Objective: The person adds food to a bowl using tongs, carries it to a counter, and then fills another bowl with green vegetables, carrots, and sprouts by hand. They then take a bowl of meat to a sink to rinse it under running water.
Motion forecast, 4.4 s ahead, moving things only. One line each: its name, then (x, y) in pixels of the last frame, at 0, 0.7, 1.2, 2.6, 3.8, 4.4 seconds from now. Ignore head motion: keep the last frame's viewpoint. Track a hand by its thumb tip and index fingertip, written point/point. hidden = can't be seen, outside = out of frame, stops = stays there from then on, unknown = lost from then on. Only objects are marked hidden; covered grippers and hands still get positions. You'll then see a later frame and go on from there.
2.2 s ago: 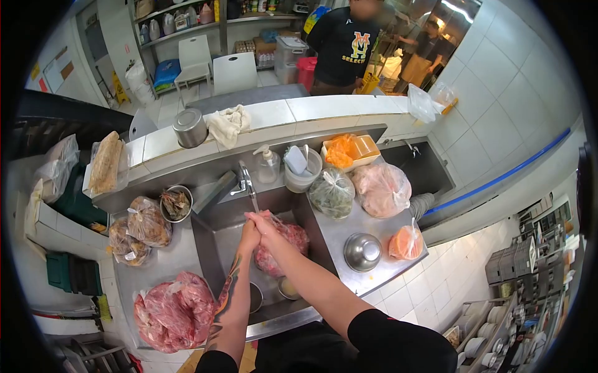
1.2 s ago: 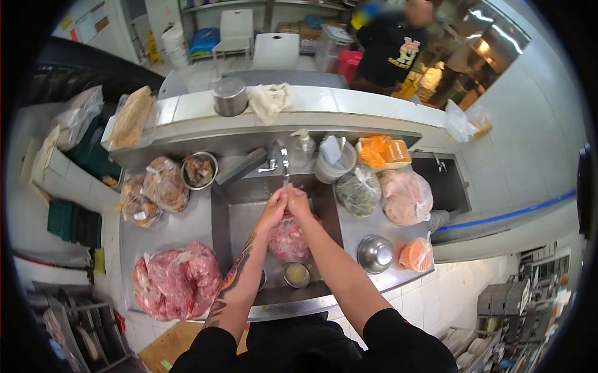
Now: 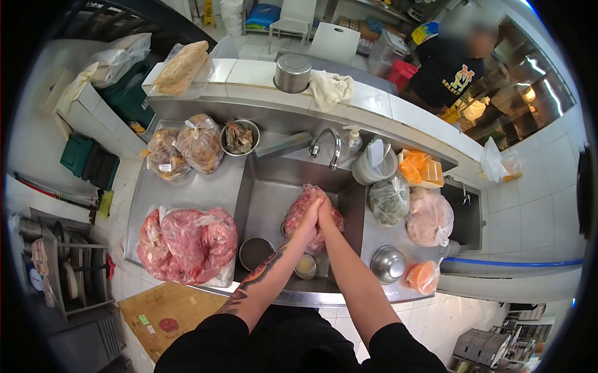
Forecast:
left hand: (320, 193)/(325, 191) (331, 196)/(332, 197) (327, 208)/(329, 209) (325, 220)/(324, 211) (275, 149)/(259, 150) (269, 145)/(265, 144)
right hand: (314, 188)/(314, 186) (324, 209)/(324, 208) (323, 228)/(324, 223) (325, 213)/(328, 205) (319, 180)/(312, 182) (319, 179)/(313, 180)

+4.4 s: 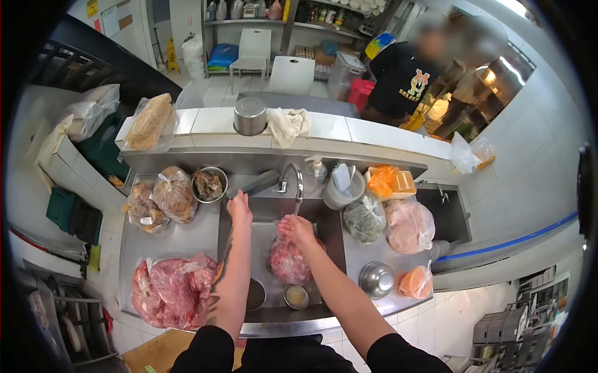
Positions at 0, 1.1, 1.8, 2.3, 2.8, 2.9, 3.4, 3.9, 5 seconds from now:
left hand: (239, 188)/(236, 188) (298, 214)/(294, 218) (281, 204)/(280, 201) (299, 221)/(300, 226) (322, 257)/(323, 253) (334, 260)/(335, 254) (318, 320)/(316, 313) (433, 311)/(438, 307) (432, 290)/(436, 280)
right hand: (291, 213)/(285, 215) (292, 213)/(287, 215) (289, 208)/(285, 209) (292, 223)/(289, 226) (314, 275)/(310, 270) (338, 290)/(331, 282) (411, 353)/(412, 350) (437, 358)/(436, 354) (530, 255)/(533, 240)

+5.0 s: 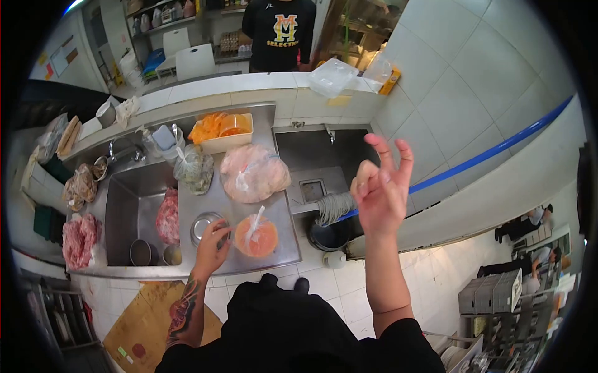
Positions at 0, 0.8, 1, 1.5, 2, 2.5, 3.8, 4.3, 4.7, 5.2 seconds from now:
left hand: (229, 240)/(230, 227) (245, 228)/(231, 205) (241, 228)/(227, 207) (222, 235)/(211, 216) (192, 209)/(190, 201) (162, 239)/(161, 233) (126, 259)/(127, 254) stops
right hand: (385, 169)/(401, 136) (375, 162)/(382, 132) (368, 166)/(375, 138) (357, 185)/(360, 180) (258, 250)/(250, 239) (245, 276)/(239, 267) (131, 222)/(133, 214) (114, 146)/(126, 121) (101, 168)/(104, 153) (124, 188)/(127, 182)

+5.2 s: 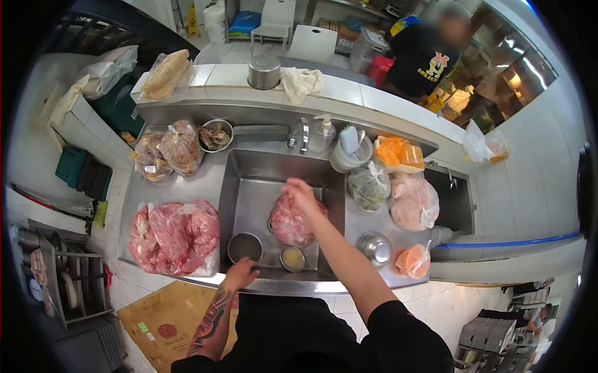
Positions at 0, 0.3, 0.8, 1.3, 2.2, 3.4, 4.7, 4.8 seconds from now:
left hand: (258, 271)/(255, 261) (257, 275)/(254, 266) (272, 248)/(272, 238) (283, 185)/(283, 176) (306, 179)/(301, 176) (292, 165)/(293, 167) (292, 161)/(297, 163) (284, 151)/(286, 152)
right hand: (289, 185)/(289, 177) (262, 169)/(260, 156) (273, 159)/(274, 155) (280, 156)/(283, 146) (291, 166)/(289, 165) (296, 159)/(287, 159) (296, 161)/(290, 165) (294, 162)/(288, 164)

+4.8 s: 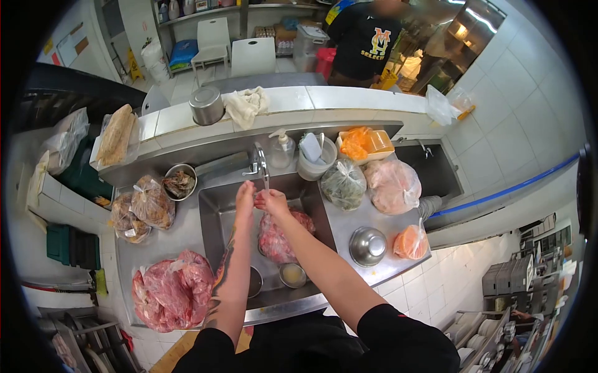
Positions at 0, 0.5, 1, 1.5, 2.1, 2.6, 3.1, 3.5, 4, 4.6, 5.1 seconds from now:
left hand: (249, 179)/(252, 178) (245, 171)/(238, 173) (263, 185)/(264, 182) (275, 227)/(288, 229) (286, 238)/(294, 235) (295, 224)/(301, 224) (299, 280)/(295, 273) (396, 290)/(400, 277) (486, 221)/(490, 208) (468, 255)/(468, 244) (457, 280)/(460, 267)
right hand: (262, 187)/(257, 191) (262, 194)/(258, 197) (266, 197)/(267, 197) (271, 237)/(272, 235) (278, 243)/(277, 241) (288, 242)/(286, 237) (403, 294)/(404, 282) (428, 348)/(430, 345) (428, 351)/(427, 349) (436, 320)/(434, 320) (491, 205)/(480, 205)

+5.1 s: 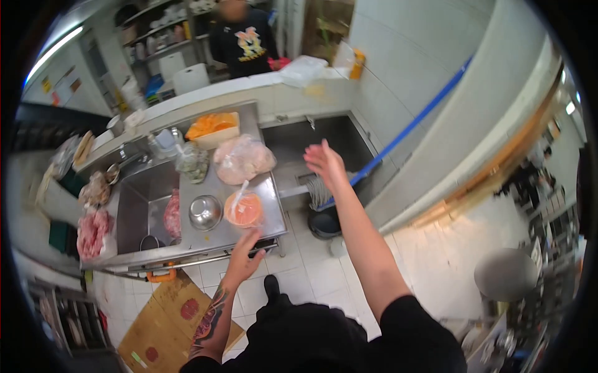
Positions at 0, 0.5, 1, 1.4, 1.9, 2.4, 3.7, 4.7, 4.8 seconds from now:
left hand: (264, 249)/(262, 229) (259, 194)/(265, 177) (276, 154)/(288, 138) (285, 160)/(300, 146) (299, 178)/(320, 164) (296, 185)/(315, 158) (242, 248)/(251, 236) (327, 287)/(339, 273) (334, 288)/(344, 274)
right hand: (324, 142)/(310, 148) (273, 159)/(278, 156) (272, 156)/(273, 146) (283, 157)/(285, 150) (290, 162)/(293, 158) (284, 162)/(289, 157) (342, 283)/(349, 288) (375, 358)/(377, 354) (372, 360)/(373, 358)

